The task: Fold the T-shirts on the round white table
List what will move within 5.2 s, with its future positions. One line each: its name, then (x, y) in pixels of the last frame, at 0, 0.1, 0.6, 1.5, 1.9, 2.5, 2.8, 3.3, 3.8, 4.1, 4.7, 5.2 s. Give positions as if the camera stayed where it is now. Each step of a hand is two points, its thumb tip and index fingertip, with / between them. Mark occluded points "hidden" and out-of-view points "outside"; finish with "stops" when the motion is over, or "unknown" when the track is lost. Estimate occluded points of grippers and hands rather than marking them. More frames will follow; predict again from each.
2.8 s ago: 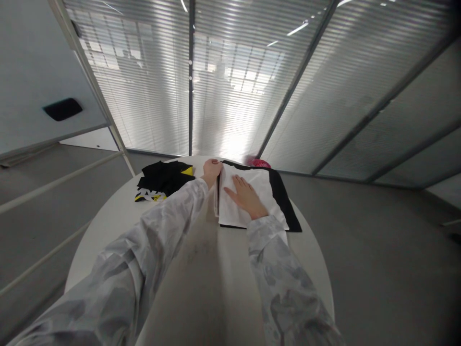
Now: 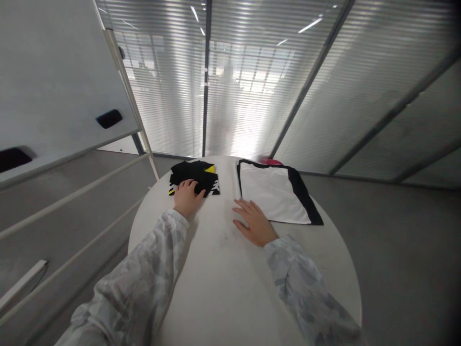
black T-shirt with yellow and white print: (194, 178) (195, 177) (197, 183) (206, 207) (215, 219) (222, 237) (225, 248) (226, 248) (226, 246) (226, 246) (231, 240) (238, 237)
left hand: (204, 190)/(200, 184) (203, 190)/(201, 187) (210, 199)/(209, 202) (199, 190)/(193, 182) (202, 201)/(202, 192) (204, 200)/(207, 203) (209, 197)/(206, 189) (195, 187)/(194, 185) (192, 190)/(202, 185) (208, 198)/(202, 188) (188, 179)/(186, 180) (188, 180)/(189, 175)
right hand: (236, 220)/(232, 211) (237, 219)/(232, 209) (240, 216)/(235, 205) (241, 229)/(229, 226) (250, 228)/(243, 227) (233, 232)/(231, 233) (236, 224)/(232, 221) (243, 217)/(241, 219) (257, 211)/(256, 204) (238, 214)/(236, 203) (280, 198)/(281, 198) (295, 200)/(298, 192)

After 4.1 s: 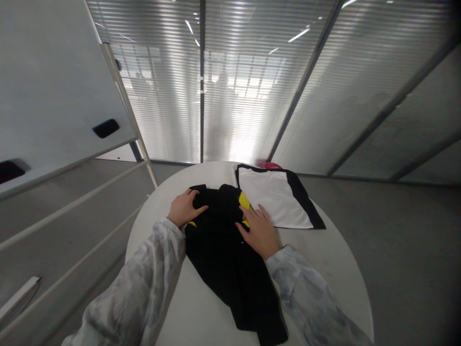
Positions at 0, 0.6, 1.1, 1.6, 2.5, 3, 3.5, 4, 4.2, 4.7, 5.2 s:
black T-shirt with yellow and white print: (227, 256) (232, 249) (240, 246) stops
left hand: (207, 205)/(200, 195) (186, 187)/(185, 188) (187, 187)/(187, 182) (193, 199)/(193, 198) (190, 196)/(186, 190) (186, 191)/(185, 190) (190, 184)/(189, 184) (203, 194)/(193, 179) (203, 195)/(197, 181) (216, 221)/(211, 215) (209, 208)/(205, 211)
right hand: (238, 222)/(236, 209) (280, 203)/(281, 203) (296, 205)/(298, 196) (273, 206)/(271, 205) (269, 209)/(272, 198) (279, 208)/(277, 204) (289, 204)/(287, 199) (282, 205)/(281, 191) (285, 203)/(286, 194) (300, 203)/(301, 199) (253, 219)/(250, 214)

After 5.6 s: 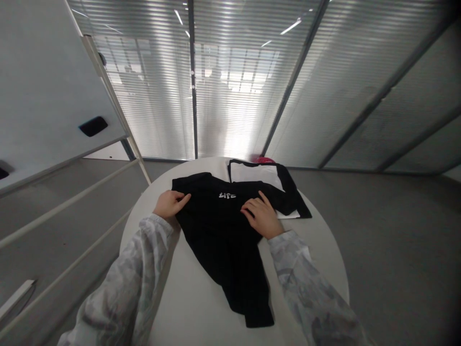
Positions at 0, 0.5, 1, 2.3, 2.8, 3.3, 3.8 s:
black T-shirt with yellow and white print: (226, 237) (223, 238) (222, 239) (222, 243) (223, 243) (223, 242) (221, 249)
left hand: (190, 195)/(179, 207) (186, 193)/(177, 204) (199, 200)/(195, 197) (194, 196)/(187, 206) (195, 197)/(187, 202) (195, 197)/(185, 196) (183, 210)/(185, 201)
right hand: (244, 209)/(242, 212) (239, 217)/(238, 220) (235, 221)/(233, 223) (244, 208)/(249, 219) (246, 205)/(246, 209) (244, 205)/(249, 189) (258, 218)/(259, 216)

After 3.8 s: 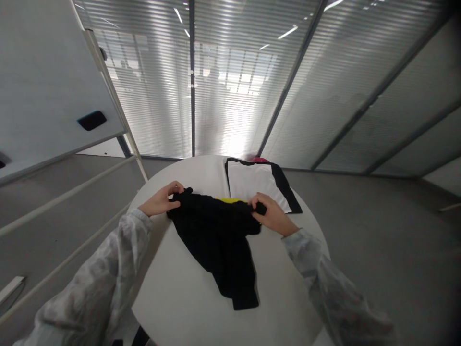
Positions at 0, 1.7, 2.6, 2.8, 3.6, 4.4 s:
black T-shirt with yellow and white print: (218, 238) (225, 225) stops
right hand: (253, 211)/(254, 209) (251, 177)/(259, 171) (266, 182)/(270, 178) (266, 182)/(270, 179) (273, 182)/(274, 178) (251, 222)/(257, 215)

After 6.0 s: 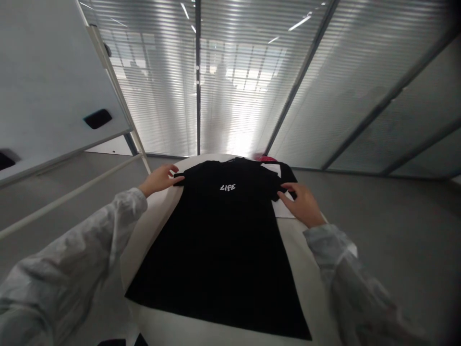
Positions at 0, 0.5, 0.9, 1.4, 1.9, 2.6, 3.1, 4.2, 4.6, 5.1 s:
left hand: (184, 179)/(178, 174) (178, 166)/(177, 168) (185, 165)/(179, 161) (192, 175)/(186, 168) (181, 168)/(178, 165) (193, 173)/(186, 166) (221, 195)/(217, 180) (216, 194)/(214, 181) (212, 189)/(209, 180) (208, 187)/(204, 177)
right hand: (279, 192)/(282, 188) (279, 181)/(279, 181) (280, 181)/(282, 180) (283, 182)/(283, 183) (280, 184)/(282, 180) (238, 213)/(234, 198) (230, 235)/(224, 212) (226, 326)/(200, 272) (218, 289)/(201, 258) (214, 282)/(199, 243)

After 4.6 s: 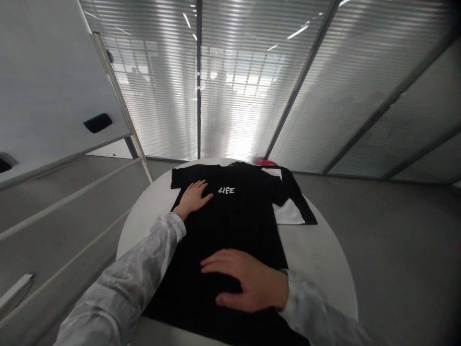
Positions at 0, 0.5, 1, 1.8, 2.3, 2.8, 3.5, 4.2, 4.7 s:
left hand: (212, 194)/(209, 184) (208, 192)/(204, 182) (206, 191)/(202, 182) (207, 191)/(202, 182) (210, 193)/(202, 182) (209, 192)/(203, 182) (214, 200)/(210, 186) (197, 181)/(197, 179) (184, 172)/(180, 171)
right hand: (218, 305)/(199, 269) (214, 295)/(198, 252) (249, 173)/(253, 169) (272, 175)/(277, 177) (275, 172)/(279, 174) (239, 167)/(237, 161) (244, 199)/(249, 189) (242, 206)/(244, 199) (204, 236)/(201, 212)

